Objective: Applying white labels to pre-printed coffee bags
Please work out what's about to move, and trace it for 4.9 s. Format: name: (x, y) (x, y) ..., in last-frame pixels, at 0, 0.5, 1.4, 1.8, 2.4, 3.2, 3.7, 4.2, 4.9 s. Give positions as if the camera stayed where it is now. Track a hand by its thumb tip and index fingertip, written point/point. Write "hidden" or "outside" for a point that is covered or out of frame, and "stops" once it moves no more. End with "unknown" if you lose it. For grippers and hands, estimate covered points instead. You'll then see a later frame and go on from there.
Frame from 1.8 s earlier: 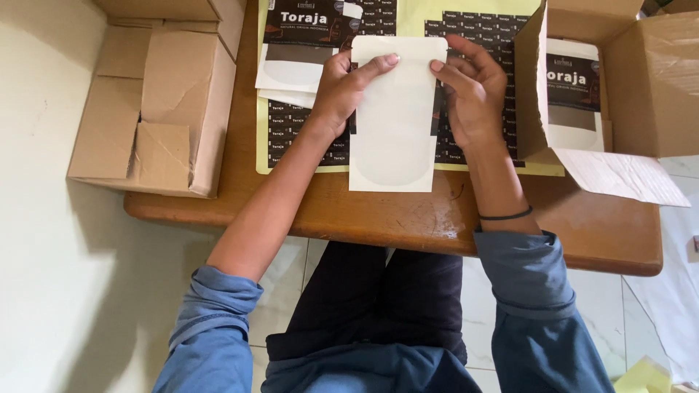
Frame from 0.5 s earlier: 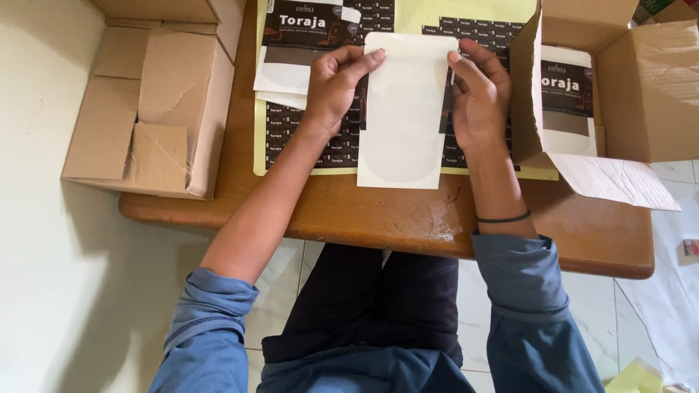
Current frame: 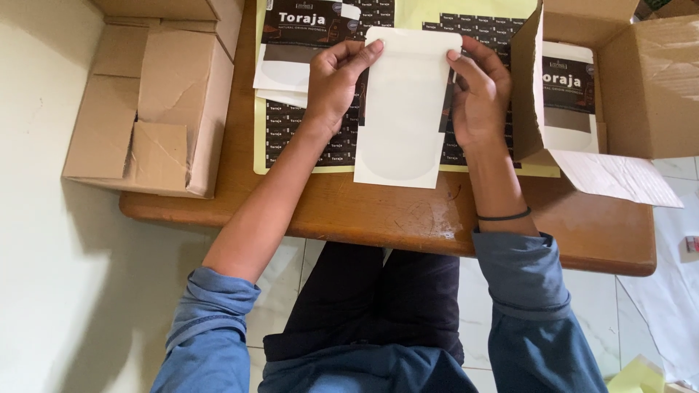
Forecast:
white coffee pouch with dark label edges: (405, 107) (406, 108) (406, 119) (406, 125) (403, 110) (382, 135) (378, 125) (380, 122) (383, 110)
left hand: (380, 45)/(375, 62) (381, 47)/(375, 59) (397, 65)/(396, 69) (405, 72)/(402, 77) (383, 51)/(382, 62) (391, 69)/(374, 81) (387, 63)/(370, 77) (384, 60)/(367, 75) (379, 56)/(361, 71)
right hand: (448, 57)/(461, 41) (446, 59)/(463, 42) (428, 70)/(441, 49) (420, 72)/(430, 83) (428, 68)/(438, 80) (411, 83)/(415, 80) (414, 76)/(418, 75) (419, 73)/(422, 71) (432, 65)/(435, 65)

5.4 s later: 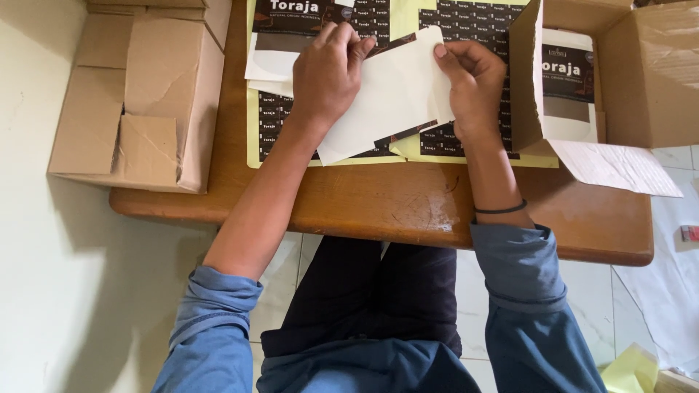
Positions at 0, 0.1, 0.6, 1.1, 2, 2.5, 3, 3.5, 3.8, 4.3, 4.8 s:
white coffee pouch with dark label edges: (380, 95) (380, 91) (385, 80) (384, 86) (386, 76) (401, 31) (376, 54) (384, 76) (383, 80) (383, 82) (390, 90)
left hand: (372, 38)/(354, 54) (370, 36)/(352, 52) (365, 31)/(345, 41) (365, 32)/(350, 40) (368, 25)/(355, 29) (325, 6)/(331, 23) (365, 20)/(349, 23) (389, 44)/(372, 46) (389, 49)/(363, 44) (393, 52)/(356, 44) (399, 57)/(356, 45)
right hand: (434, 49)/(439, 48) (436, 48)/(440, 48) (449, 39)/(452, 40) (446, 43)/(449, 42) (448, 41)/(449, 43) (408, 75)/(417, 76) (414, 70)/(417, 65) (421, 61)/(428, 60) (424, 52)/(425, 51) (425, 55)/(428, 57) (432, 49)/(435, 53)

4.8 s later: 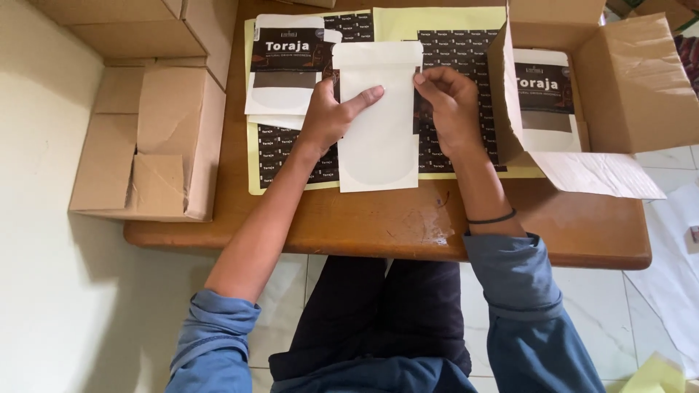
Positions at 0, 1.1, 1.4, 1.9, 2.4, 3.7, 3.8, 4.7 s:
white coffee pouch with dark label edges: (378, 117) (382, 119) (382, 118) (366, 104) (364, 84) (388, 60) (387, 59) (380, 49)
left hand: (382, 88)/(345, 79) (387, 91)/(374, 88) (386, 91)/(360, 86) (362, 72)/(317, 77) (355, 70)/(351, 63) (381, 135)/(377, 95) (380, 135)/(377, 95) (379, 126)/(370, 93)
right hand: (414, 78)/(417, 81) (423, 71)/(421, 81) (422, 72)/(420, 79) (384, 101)/(411, 90) (375, 132)/(376, 115) (387, 107)/(391, 95) (387, 107)/(391, 95) (385, 115)/(390, 93)

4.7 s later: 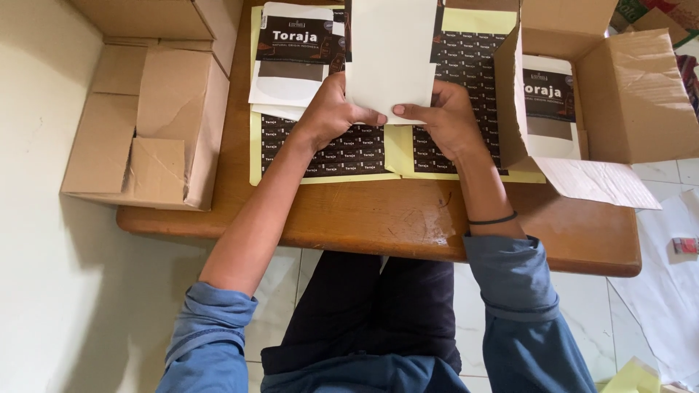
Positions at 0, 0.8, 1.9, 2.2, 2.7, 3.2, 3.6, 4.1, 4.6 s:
left hand: (386, 123)/(378, 89) (388, 116)/(368, 82) (391, 101)/(384, 93) (393, 102)/(384, 93) (391, 99)/(364, 91) (391, 101)/(378, 85) (394, 98)/(370, 101) (396, 96)/(388, 94) (392, 94)/(365, 95)
right hand: (393, 112)/(398, 90) (394, 112)/(399, 88) (398, 105)/(402, 90) (399, 99)/(402, 86) (401, 103)/(408, 74) (396, 108)/(401, 82) (398, 103)/(404, 78) (402, 96)/(405, 86) (400, 99)/(406, 87)

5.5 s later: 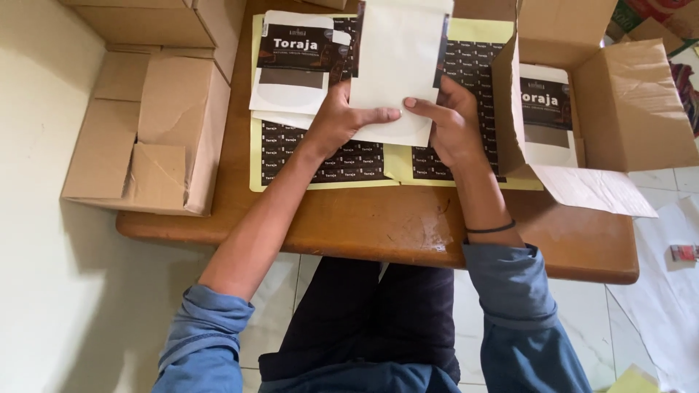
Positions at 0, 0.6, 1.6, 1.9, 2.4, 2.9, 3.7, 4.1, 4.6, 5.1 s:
white coffee pouch with dark label edges: (399, 69) (396, 65) (393, 67) (381, 58) (397, 49) (397, 48) (389, 45) (398, 43) (403, 41) (402, 48)
left hand: (399, 112)/(364, 81) (396, 112)/(390, 99) (391, 91)/(377, 97) (383, 83)/(344, 79) (406, 114)/(393, 99) (407, 123)/(393, 98) (396, 113)/(386, 101) (396, 105)/(385, 96) (389, 94)/(383, 90) (388, 94)/(385, 99)
right hand: (404, 105)/(411, 78) (403, 103)/(414, 76) (404, 102)/(404, 79) (388, 120)/(389, 93) (392, 111)/(398, 90) (395, 108)/(401, 90) (400, 110)/(402, 94) (403, 104)/(406, 91) stops

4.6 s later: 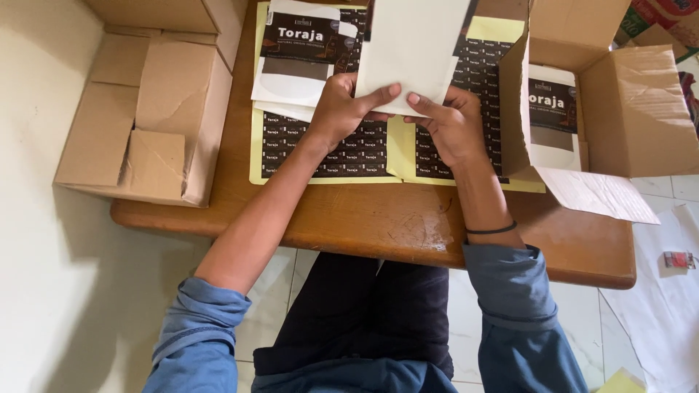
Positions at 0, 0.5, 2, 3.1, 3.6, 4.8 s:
white coffee pouch with dark label edges: (413, 35) (412, 42) (404, 61) (404, 69) (404, 71) (407, 88)

